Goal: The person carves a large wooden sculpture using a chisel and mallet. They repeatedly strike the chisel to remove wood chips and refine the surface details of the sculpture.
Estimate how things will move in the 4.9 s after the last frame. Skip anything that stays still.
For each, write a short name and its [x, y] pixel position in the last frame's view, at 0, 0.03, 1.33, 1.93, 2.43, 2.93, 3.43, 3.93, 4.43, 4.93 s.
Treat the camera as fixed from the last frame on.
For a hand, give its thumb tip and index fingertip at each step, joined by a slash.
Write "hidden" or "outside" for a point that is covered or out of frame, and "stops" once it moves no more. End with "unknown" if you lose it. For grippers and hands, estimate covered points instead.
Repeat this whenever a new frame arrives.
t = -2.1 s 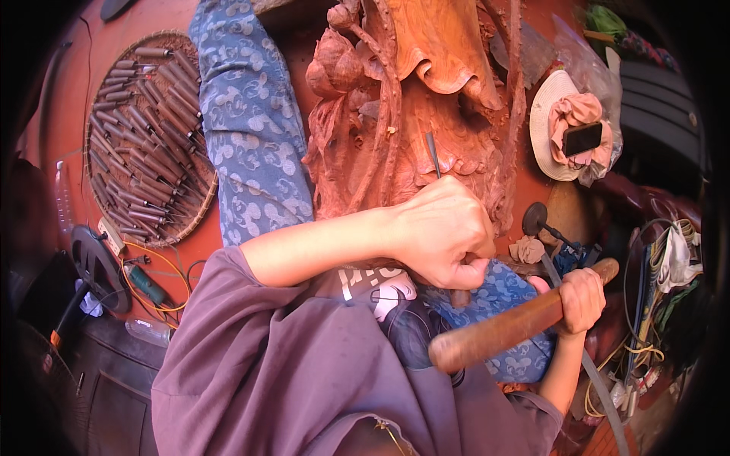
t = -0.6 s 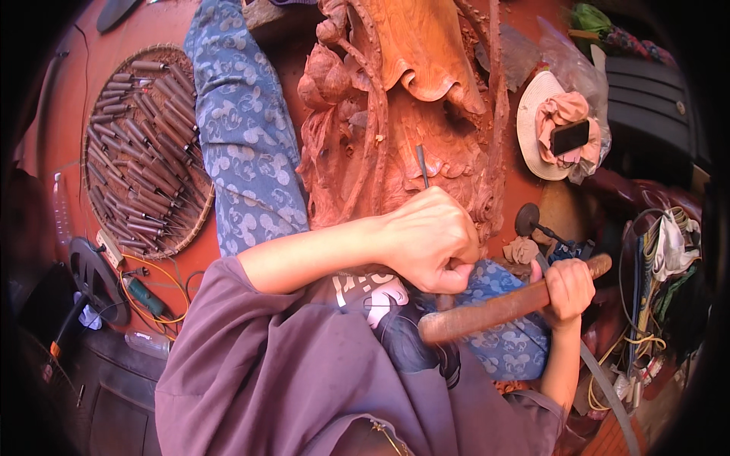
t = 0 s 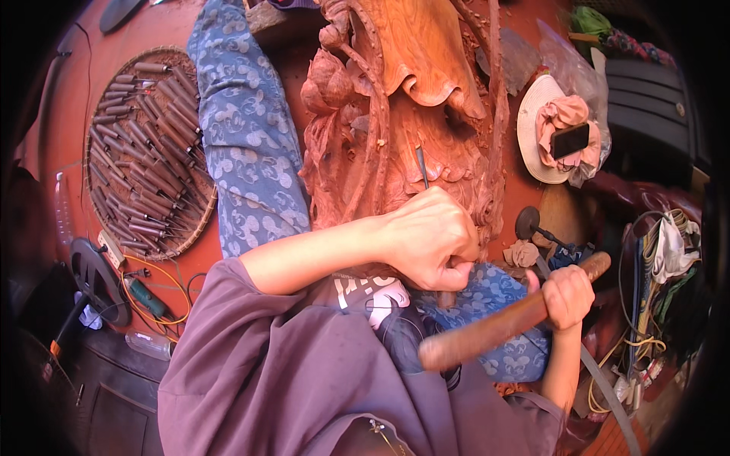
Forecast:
wooden mallet: [511, 320] [514, 325] [517, 319] [518, 319] [520, 315] [521, 303] stops
left hand: [452, 266]/[441, 255] [452, 267]/[441, 255] [480, 271]/[457, 259] [470, 256]/[448, 242] [469, 255]/[448, 241] [466, 250]/[450, 240] [467, 268]/[447, 257] [454, 260]/[439, 246] [457, 254]/[443, 242] [457, 252]/[442, 237]
right hand: [534, 267]/[546, 278] [532, 270]/[545, 281] [538, 264]/[556, 273] [536, 261]/[553, 266] stops

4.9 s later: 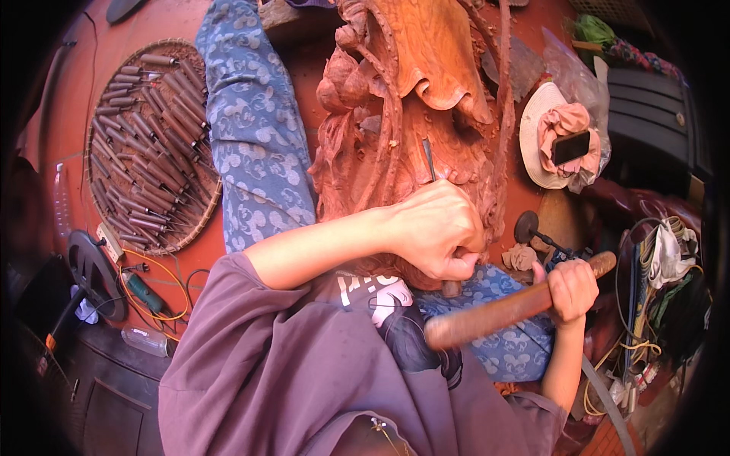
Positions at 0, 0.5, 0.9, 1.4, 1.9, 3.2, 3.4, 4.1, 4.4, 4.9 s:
wooden mallet: [519, 306] [520, 304] [518, 289] [519, 308] [519, 302] [525, 306] [543, 326] [534, 292] [537, 277] [535, 283]
narrow carving chisel: [433, 174] [433, 171] [430, 168] [435, 192] [431, 177] [417, 182] [404, 233] [383, 293] [381, 288] [390, 288]
left hand: [461, 258]/[448, 243] [461, 255]/[448, 240] [463, 250]/[449, 237] [476, 273]/[458, 261] [465, 259]/[448, 245] [480, 271]/[453, 256] [475, 330]/[458, 295] [459, 380]/[465, 356] [460, 372]/[464, 348] [462, 359]/[461, 337]
right hand: [539, 262]/[553, 271] [542, 259]/[556, 266] [543, 258]/[555, 265] [542, 261]/[561, 267] [540, 260]/[556, 267] [547, 270]/[559, 278] [559, 294]/[568, 294] [559, 285]/[558, 276] [562, 271]/[558, 261] [555, 278]/[553, 260]

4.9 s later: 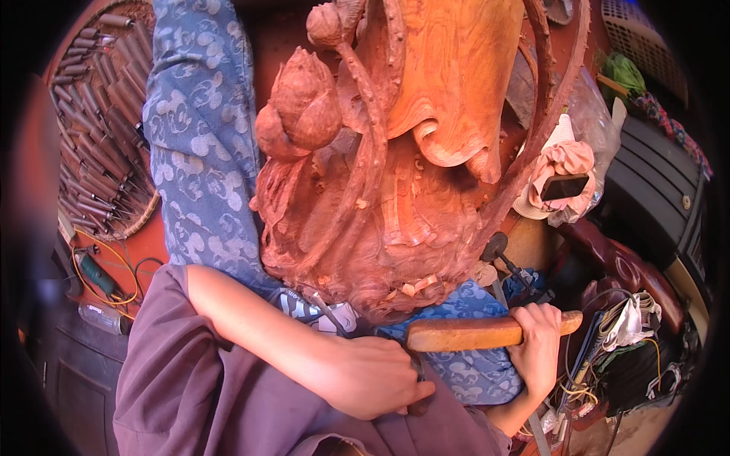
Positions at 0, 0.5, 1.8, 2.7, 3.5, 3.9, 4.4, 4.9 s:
wooden mallet: [490, 333] [494, 325] [507, 292] [506, 293] [506, 298] [500, 307] [489, 330] [484, 351]
narrow carving chisel: [339, 326] [343, 329] [119, 133] hidden hidden hidden hidden hidden
wide flared carving chisel: hidden hidden hidden [112, 217] [144, 181] [156, 95] [50, 113] [424, 311]
left hand: [401, 411]/[404, 388] [393, 412]/[397, 392] [125, 121]/[117, 120] [111, 221]/[108, 206] [150, 176]/[151, 167] [164, 85]/[151, 90] [69, 97]/[80, 86] [401, 431]/[401, 399]
right hand: [512, 333]/[515, 317] [517, 327]/[519, 316] [524, 308]/[531, 296] [527, 310]/[532, 300] [524, 314]/[528, 304] [519, 319]/[520, 310] [511, 340]/[511, 330] [506, 356]/[506, 344]

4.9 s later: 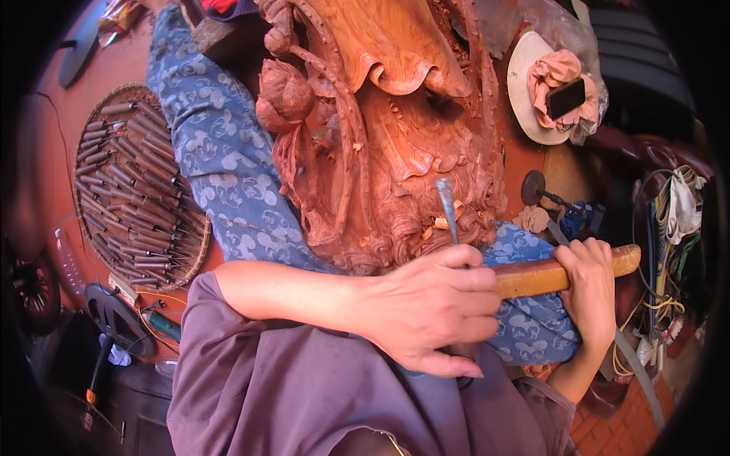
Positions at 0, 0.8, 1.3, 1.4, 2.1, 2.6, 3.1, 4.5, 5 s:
wooden mallet: [545, 276] [523, 297] [502, 346] [499, 358] [496, 371] [501, 355] [503, 339] [483, 332] [493, 303]
wide flared carving chisel: [454, 234] [413, 197] [417, 193] [418, 193] [418, 189] [422, 188] [421, 179] [424, 174] [435, 160]
left hand: [471, 371]/[462, 334] [399, 303]/[393, 282] [410, 295]/[399, 276] [411, 296]/[400, 276] [415, 289]/[401, 270] [422, 284]/[405, 266] [422, 273]/[400, 260] [409, 256]/[391, 257] [419, 219]/[388, 238]
right hand: [569, 274]/[564, 260] [560, 290]/[557, 272] [541, 303]/[556, 306] [542, 300]/[555, 304] [535, 303]/[546, 310] [539, 300]/[548, 308] [546, 286]/[557, 297] [538, 311]/[538, 305] [543, 304]/[551, 287]

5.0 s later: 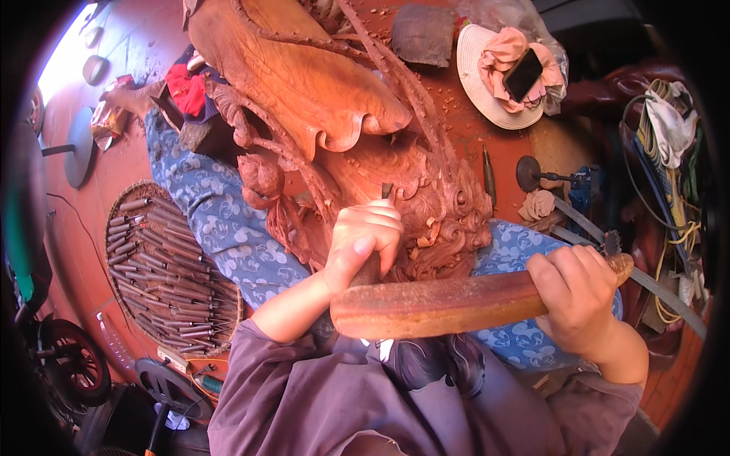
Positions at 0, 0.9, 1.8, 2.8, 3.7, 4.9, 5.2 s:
wooden mallet: [481, 302] [479, 355] [572, 332] [577, 329] [578, 321] [549, 304] [537, 274]
wide flared carving chisel: [384, 196] [389, 197] [432, 242] [394, 215] [401, 215] [399, 211] [400, 208]
left hand: [374, 250]/[372, 269] [351, 234]/[363, 268] [511, 336]/[472, 315] [458, 265]/[443, 274] [468, 267]/[455, 270] [474, 256]/[456, 257] [471, 252]/[456, 251]
right hand: [535, 290]/[532, 272] [527, 304]/[522, 289] [565, 263]/[587, 266] [565, 247]/[585, 252] [555, 253]/[572, 256] [523, 257]/[546, 253] [529, 247]/[546, 246]

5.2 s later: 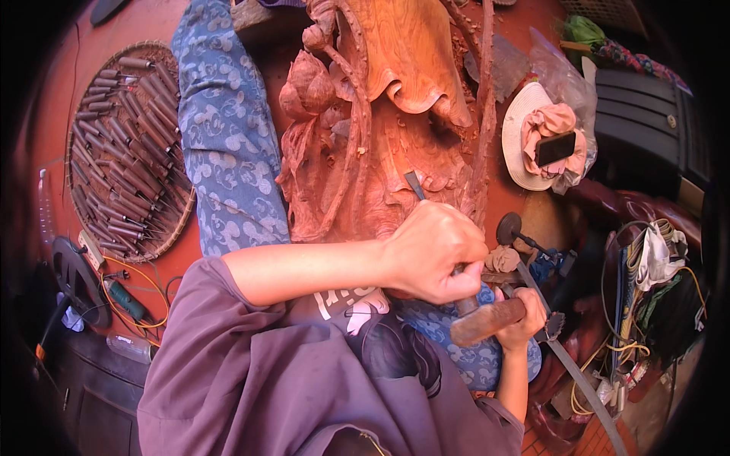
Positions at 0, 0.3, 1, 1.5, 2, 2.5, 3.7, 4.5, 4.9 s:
wooden mallet: [496, 317] [497, 329] [516, 347] [501, 363] [498, 360] [489, 350] [501, 344] [496, 350] [487, 308]
wide flared carving chisel: [421, 196] [419, 194] [430, 213] [423, 202] [424, 202] [422, 197] [431, 214] [424, 199] [419, 176]
left hand: [469, 270]/[455, 262] [467, 268]/[452, 259] [477, 302]/[451, 292] [455, 297]/[437, 288] [457, 293]/[437, 283] [456, 286]/[441, 276] [467, 304]/[454, 295] [458, 283]/[445, 273] [457, 263]/[445, 254]
right hand: [499, 291]/[515, 297] [500, 292]/[515, 299] [496, 297]/[527, 301] [486, 310]/[523, 309] [498, 301]/[519, 310] [498, 293]/[513, 299] stops

